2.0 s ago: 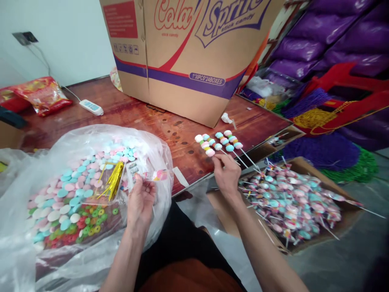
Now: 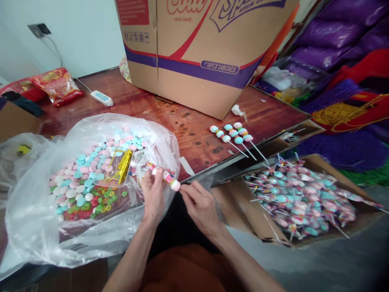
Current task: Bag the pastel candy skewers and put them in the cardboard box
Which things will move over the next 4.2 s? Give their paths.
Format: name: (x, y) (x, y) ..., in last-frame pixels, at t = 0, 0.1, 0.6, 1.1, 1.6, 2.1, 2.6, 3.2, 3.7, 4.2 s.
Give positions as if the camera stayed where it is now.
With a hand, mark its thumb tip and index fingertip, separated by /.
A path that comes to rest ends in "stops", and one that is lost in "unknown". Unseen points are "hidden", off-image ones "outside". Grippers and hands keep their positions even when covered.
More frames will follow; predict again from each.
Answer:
white and pink candy skewer: (166, 177) (163, 175) (164, 175) (165, 176) (165, 176) (162, 177) (156, 171) (152, 171) (114, 174) (72, 195)
clear printed candy bag: (158, 172) (159, 172) (159, 172) (162, 175) (161, 175) (159, 175) (158, 172) (154, 172) (117, 175) (73, 196)
left hand: (161, 168)/(163, 170) (161, 167)/(163, 171) (161, 167)/(164, 172) (160, 165)/(168, 174) (161, 166)/(169, 175) (157, 166)/(169, 176) (164, 171)/(174, 175) (167, 176)/(174, 178) (129, 186)/(141, 176) (86, 201)/(89, 206)
right hand: (184, 188)/(177, 191) (182, 188)/(174, 190) (181, 187)/(175, 191) (183, 185)/(176, 188) (182, 185)/(177, 189) (178, 186)/(174, 189) (174, 185)/(167, 183) (169, 192)/(171, 203) (137, 186)/(144, 201) (115, 172)/(113, 174)

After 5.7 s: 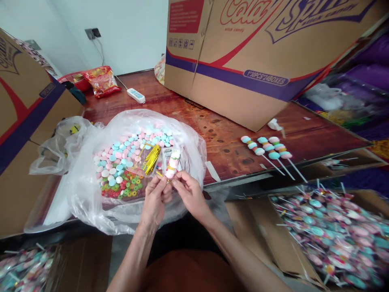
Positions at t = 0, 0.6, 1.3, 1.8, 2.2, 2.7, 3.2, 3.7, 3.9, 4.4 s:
white and pink candy skewer: (173, 164) (187, 167) (193, 160) (209, 179) (253, 182) hidden hidden hidden hidden hidden
white and blue candy skewer: (252, 145) (252, 145) (252, 145) (252, 145) (252, 145) (252, 145) (252, 145) (226, 148) (209, 158) (214, 156)
blue and pink candy skewer: (268, 148) (268, 148) (268, 148) (268, 148) (268, 148) (268, 148) (268, 148) (232, 156) (219, 157) (224, 155)
pink, white and blue candy skewer: (280, 148) (280, 148) (280, 148) (280, 148) (280, 148) (280, 148) (280, 148) (240, 153) (229, 156) (234, 155)
clear printed candy bag: (173, 164) (187, 167) (193, 160) (209, 179) (253, 182) hidden hidden hidden hidden hidden
clear printed candy bag: hidden hidden hidden hidden hidden hidden hidden (176, 173) (175, 171) (190, 179)
gold twist tie: (163, 177) (181, 181) (195, 182) (231, 182) (258, 204) hidden hidden hidden hidden hidden
left hand: (169, 176)/(164, 184) (182, 180)/(181, 180) (194, 179)/(189, 180) (204, 174)/(214, 190) (263, 203)/(254, 197) unknown
right hand: (172, 180)/(174, 185) (183, 181)/(184, 183) (198, 183)/(190, 181) (228, 184)/(223, 191) (263, 211)/(255, 222) (367, 230)/(388, 236) (271, 158)/(290, 158) (243, 168)/(243, 170) (227, 172)/(235, 169) (196, 176)/(196, 181)

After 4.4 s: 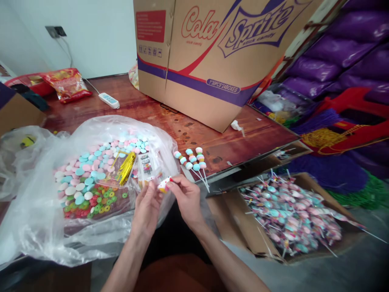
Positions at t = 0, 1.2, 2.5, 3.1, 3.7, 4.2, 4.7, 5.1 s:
white and blue candy skewer: (183, 160) (184, 160) (172, 184) (167, 178) (156, 172) (153, 168) (142, 171) (99, 181)
clear printed candy bag: (163, 186) (157, 176) (158, 177) (159, 174) (157, 173) (155, 171) (145, 173) (103, 181)
left hand: (155, 181)/(155, 179) (148, 172)/(147, 176) (149, 170)/(150, 173) (163, 175)/(160, 175) (163, 176)/(163, 176) (163, 177)/(165, 178) (158, 180)/(160, 180) (114, 195)/(119, 194)
right hand: (168, 182)/(168, 187) (195, 171)/(196, 171) (192, 191)/(187, 193) (184, 189)/(176, 191) (173, 191)/(164, 184) (167, 189)/(164, 193) (163, 193)/(168, 207) (122, 193)/(125, 214)

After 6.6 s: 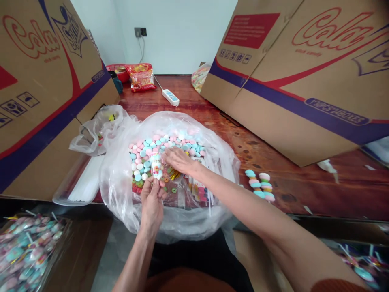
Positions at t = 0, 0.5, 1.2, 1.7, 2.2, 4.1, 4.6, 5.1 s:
white and blue candy skewer: (156, 166) (157, 166) (194, 166) (210, 182) (223, 182) hidden hidden hidden
clear printed candy bag: (156, 166) (157, 166) (194, 166) (210, 180) (223, 182) hidden hidden hidden
clear printed candy bag: hidden hidden hidden hidden hidden (207, 187) (242, 200) (238, 207)
gold twist tie: hidden (178, 152) (194, 184) (205, 201) (213, 196) hidden hidden hidden
left hand: (160, 179)/(158, 182) (162, 179)/(157, 181) (194, 185)/(188, 185) (207, 199)/(198, 199) (217, 198)/(211, 195) (212, 180)/(207, 182) (241, 196)/(245, 192) (234, 196)/(231, 197)
right hand: (164, 159)/(164, 162) (176, 155)/(175, 150) (200, 186)/(197, 187) (210, 200)/(210, 202) (215, 196)/(216, 199) outside/(387, 289) (274, 227)/(270, 217) (246, 210)/(246, 218)

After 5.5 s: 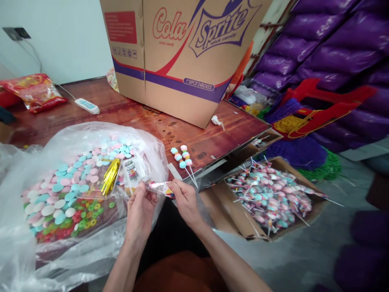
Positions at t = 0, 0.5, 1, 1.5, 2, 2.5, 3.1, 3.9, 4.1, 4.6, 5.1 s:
blue and pink candy skewer: (178, 157) (178, 157) (169, 169) (163, 189) (166, 186) (163, 192) (152, 186) (145, 186) (145, 184) (138, 180) (128, 180)
clear printed candy bag: (158, 187) (149, 180) (138, 176) (134, 182) (135, 182) (141, 184) (142, 181) (137, 183) (140, 182) (138, 181) (128, 182)
left hand: (148, 184)/(146, 187) (137, 177)/(135, 181) (123, 173)/(127, 180) (120, 175)/(125, 180) (120, 177)/(123, 185) (125, 178)/(127, 184) (144, 178)/(143, 180) (136, 177)/(140, 181) (141, 179)/(143, 181) (141, 181)/(144, 182) (138, 186)/(142, 184)
right hand: (169, 182)/(177, 197) (186, 168)/(187, 170) (183, 181)/(181, 185) (184, 196)/(180, 200) (185, 196)/(182, 200) (184, 198)/(180, 203) (171, 197)/(164, 200) (163, 193)/(160, 198) (160, 192)/(156, 196) (159, 199)/(156, 206) (149, 201)/(156, 214)

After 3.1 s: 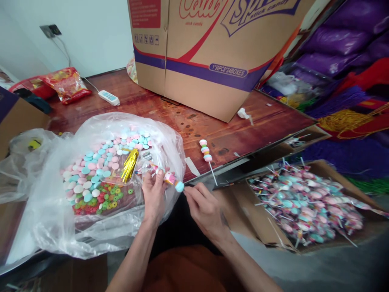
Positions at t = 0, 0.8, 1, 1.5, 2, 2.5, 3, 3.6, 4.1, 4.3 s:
blue and pink candy skewer: (170, 178) (161, 177) (161, 176) (154, 171) (144, 170) (126, 175) (81, 193) (88, 190) (97, 180) (97, 180)
clear printed candy bag: (160, 172) (155, 173) (158, 173) (156, 172) (147, 172) (128, 175) (86, 192) (92, 189) (100, 180) (100, 179)
left hand: (163, 170)/(161, 171) (155, 168)/(157, 172) (159, 170)/(160, 172) (160, 172)/(161, 173) (156, 177)/(159, 176) (142, 183)/(148, 178) (96, 204)/(102, 210) (97, 202)/(99, 202) (102, 197)/(104, 199) (103, 196)/(103, 200)
right hand: (189, 191)/(181, 193) (181, 187)/(177, 190) (177, 185)/(173, 188) (176, 192)/(173, 198) (166, 192)/(173, 206) (146, 186)/(151, 196) (112, 202)/(118, 213) (121, 174)/(121, 180) (117, 163)/(114, 164) (116, 166)/(116, 161)

